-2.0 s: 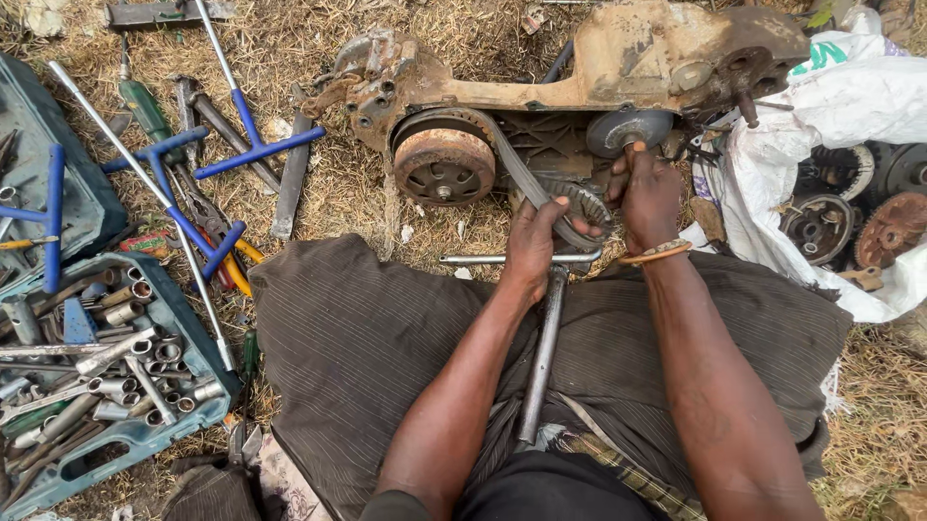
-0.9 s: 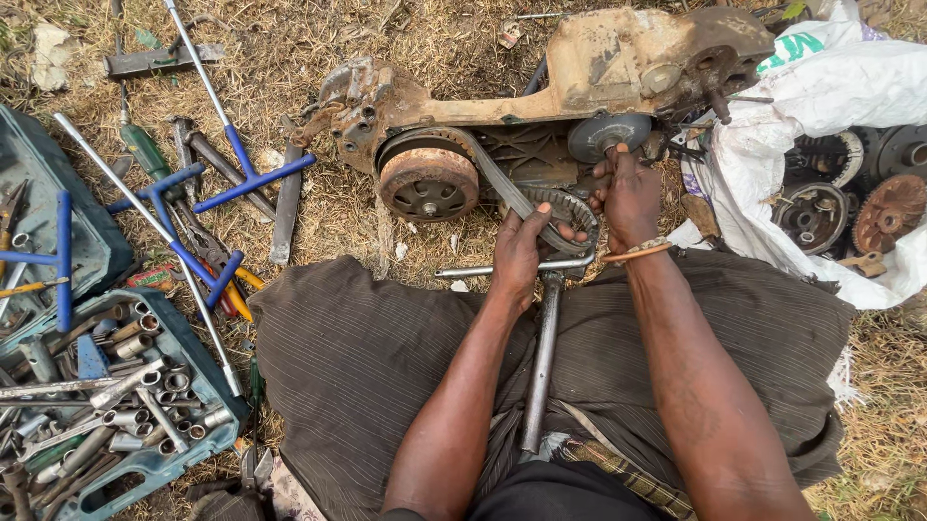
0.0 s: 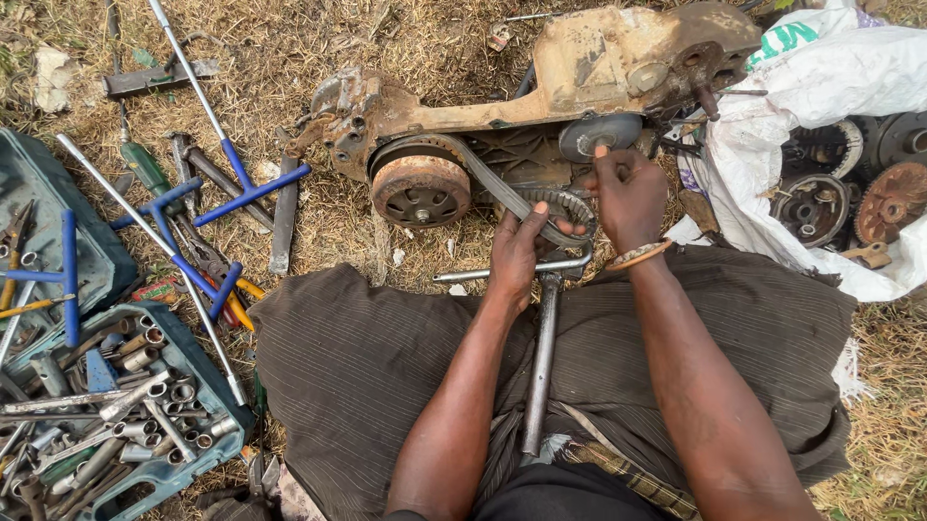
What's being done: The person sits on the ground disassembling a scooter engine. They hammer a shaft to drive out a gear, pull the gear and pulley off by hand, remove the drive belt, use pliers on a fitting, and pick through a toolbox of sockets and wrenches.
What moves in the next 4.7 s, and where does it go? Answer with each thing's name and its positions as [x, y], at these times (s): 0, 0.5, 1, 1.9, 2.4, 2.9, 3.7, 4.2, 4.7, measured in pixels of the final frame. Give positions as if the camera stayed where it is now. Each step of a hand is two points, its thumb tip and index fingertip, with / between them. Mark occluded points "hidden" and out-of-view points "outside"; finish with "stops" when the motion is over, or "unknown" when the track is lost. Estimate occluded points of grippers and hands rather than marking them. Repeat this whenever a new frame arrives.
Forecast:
toothed rubber drive belt: [501, 192] [504, 184] [504, 181] [514, 178] [512, 135] stops
round grey variator pulley: [600, 136] [602, 137] [603, 135] [654, 196] [611, 244] [485, 191] [371, 220] hidden hidden
short steel pulley sleeve: hidden hidden hidden [656, 222] [632, 242] [603, 265] hidden hidden [817, 217]
left hand: [541, 204]/[550, 205] [550, 204]/[559, 199] [551, 203]/[559, 198] [560, 209]/[566, 199] [622, 303]/[582, 201] [472, 226]/[492, 185] [422, 287]/[290, 172] [300, 224]/[252, 171] [542, 224]/[538, 208]
right hand: [605, 147]/[598, 171] [603, 149]/[592, 175] [602, 140]/[607, 167] [662, 228]/[637, 228] [617, 281]/[606, 269] [604, 280]/[607, 249] unknown

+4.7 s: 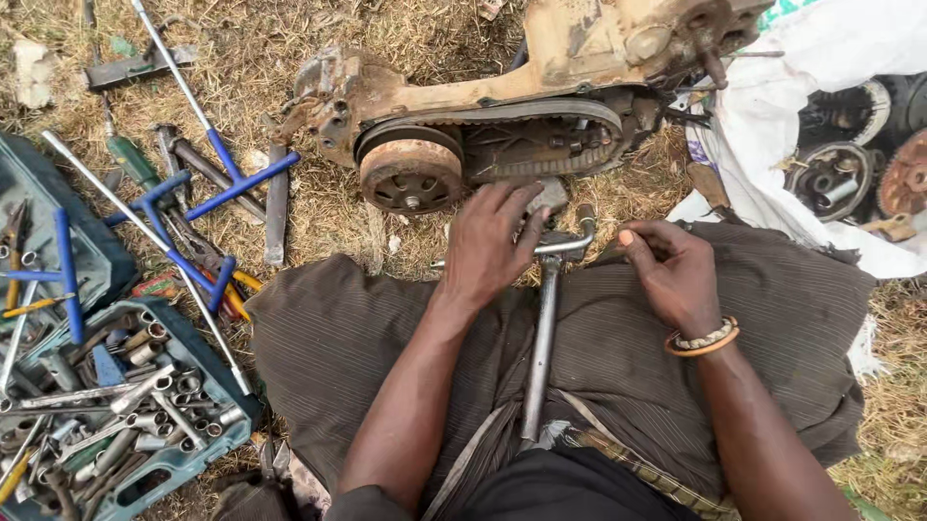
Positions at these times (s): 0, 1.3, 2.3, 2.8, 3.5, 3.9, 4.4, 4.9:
toothed rubber drive belt: [507, 113] [507, 113] [511, 148] [483, 174] [484, 168] [487, 159] [491, 162] [483, 169]
notched metal ramp plate: [582, 133] [582, 133] [582, 133] [601, 121] [611, 129] [640, 177] [711, 209] [851, 137]
left hand: [540, 209]/[536, 192] [537, 185]/[537, 170] [571, 212]/[564, 177] [550, 231]/[541, 233] [567, 229]/[557, 224] [581, 218]/[582, 199] [571, 225]/[580, 194] [563, 235]/[564, 219]
right hand: [617, 240]/[619, 227] [559, 163]/[558, 143] [589, 195]/[610, 166] [558, 126]/[650, 103] [580, 143]/[655, 106] [680, 193]/[653, 145] [781, 193]/[723, 173] [622, 201]/[627, 186]

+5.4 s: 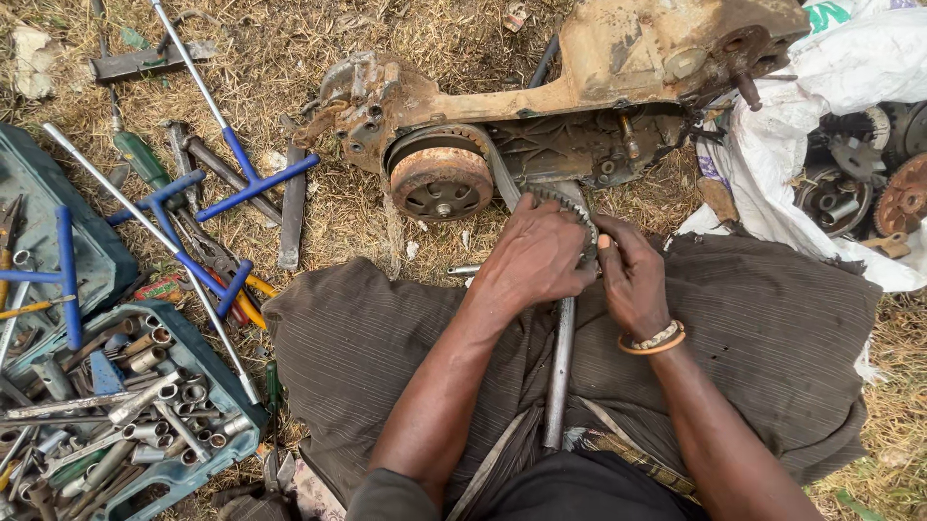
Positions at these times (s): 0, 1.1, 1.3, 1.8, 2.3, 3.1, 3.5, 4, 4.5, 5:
toothed rubber drive belt: [508, 188] [550, 158] [551, 156] [554, 143] [548, 131] stops
left hand: [582, 268]/[568, 250] [400, 165]/[362, 141] [446, 181]/[388, 179] [421, 187]/[417, 224] [385, 187]/[375, 202] [376, 175]/[391, 215] [402, 175]/[412, 233] [408, 171]/[428, 214] [414, 163]/[426, 215] [421, 155]/[418, 194]
right hand: [605, 241]/[598, 218] [612, 193]/[626, 177] [589, 205]/[639, 162] [569, 227]/[645, 175] [572, 238]/[587, 208] [550, 249]/[550, 233] [538, 246]/[538, 231] [470, 214]/[497, 161] [487, 221]/[507, 168] [634, 322]/[603, 269]

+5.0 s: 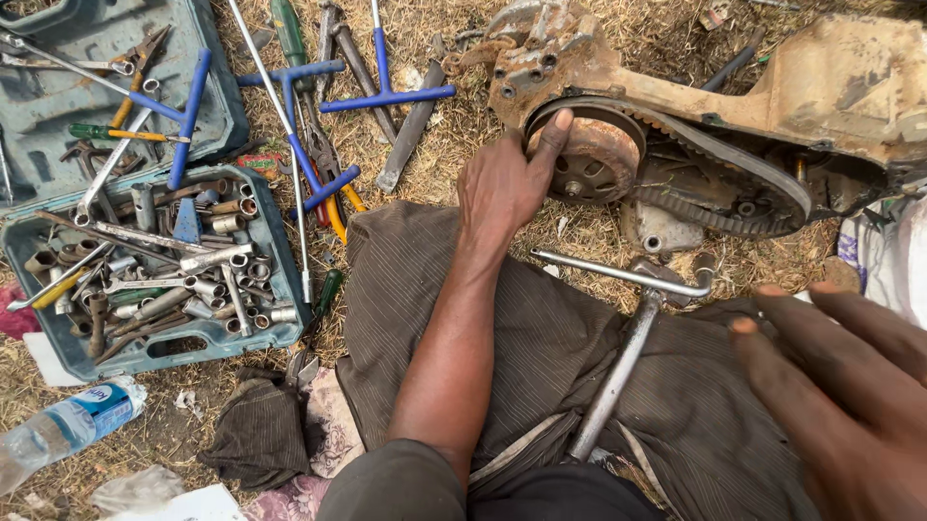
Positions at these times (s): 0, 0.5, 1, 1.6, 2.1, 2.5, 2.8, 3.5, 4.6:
scooter engine casing: [746, 119] [746, 119] [757, 95] [756, 77] [777, 48] outside [782, 14] [794, 1] [766, 130]
rusty round clutch drum: [584, 161] [584, 158] [591, 144] [601, 118] [616, 87] [642, 16] [639, 21] outside [660, 214]
left hand: [561, 128]/[530, 166] [567, 131]/[527, 147] [580, 126]/[531, 135] [560, 123]/[545, 148] [577, 111]/[562, 129] [627, 93]/[582, 99] [626, 145]/outside [681, 110]/outside [598, 271]/[660, 166]
right hand: [747, 387]/[736, 320] [623, 226]/[670, 157] [681, 107]/[712, 60] [704, 78]/[716, 58] [732, 44]/[747, 38] outside outside outside [682, 236]/[758, 187]

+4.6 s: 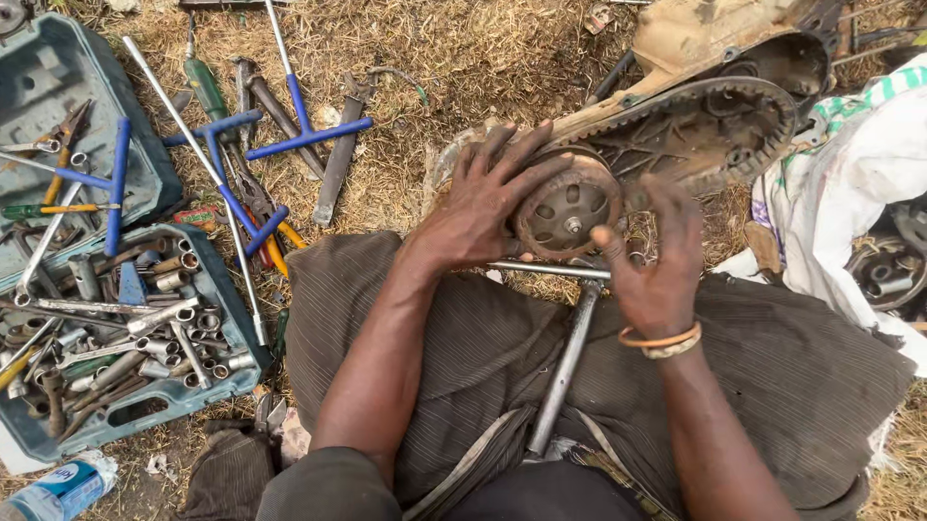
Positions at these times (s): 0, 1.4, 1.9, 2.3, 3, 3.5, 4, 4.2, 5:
scooter engine casing: [659, 116] [652, 145] [653, 144] [656, 129] stops
toothed rubber drive belt: [674, 104] [674, 104] [674, 104] [674, 104] [674, 104] [657, 127] [583, 227] [590, 229] [604, 217]
left hand: [534, 269]/[566, 163] [528, 231]/[514, 175] [519, 221]/[505, 169] [561, 190]/[544, 146] [544, 194]/[524, 166] [714, 219]/[726, 142] [644, 330]/[638, 314] [638, 331]/[632, 317] [647, 331]/[637, 316]
right hand: [595, 225]/[650, 169] [543, 261]/[590, 179] [531, 259]/[589, 183] [574, 269]/[590, 207] [711, 166]/[722, 156] [729, 197]/[735, 180] [724, 164]/[739, 154] [709, 144]/[729, 134] [814, 167]/[804, 158]

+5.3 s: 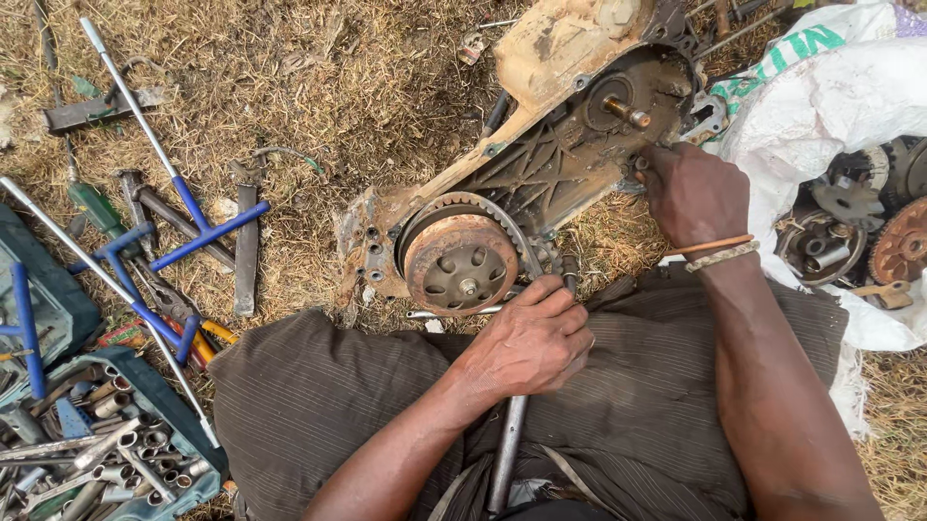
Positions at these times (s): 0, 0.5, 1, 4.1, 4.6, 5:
toothed rubber drive belt: [524, 249] [523, 248] [552, 180] hidden [588, 168] [588, 168]
left hand: [583, 358]/[571, 343] [597, 348]/[579, 332] [522, 299]/[517, 262] [41, 404]/[31, 403] [10, 259]/outside unknown
right hand: [645, 172]/[648, 153] [819, 224]/[869, 193] [625, 229]/[620, 198] unknown

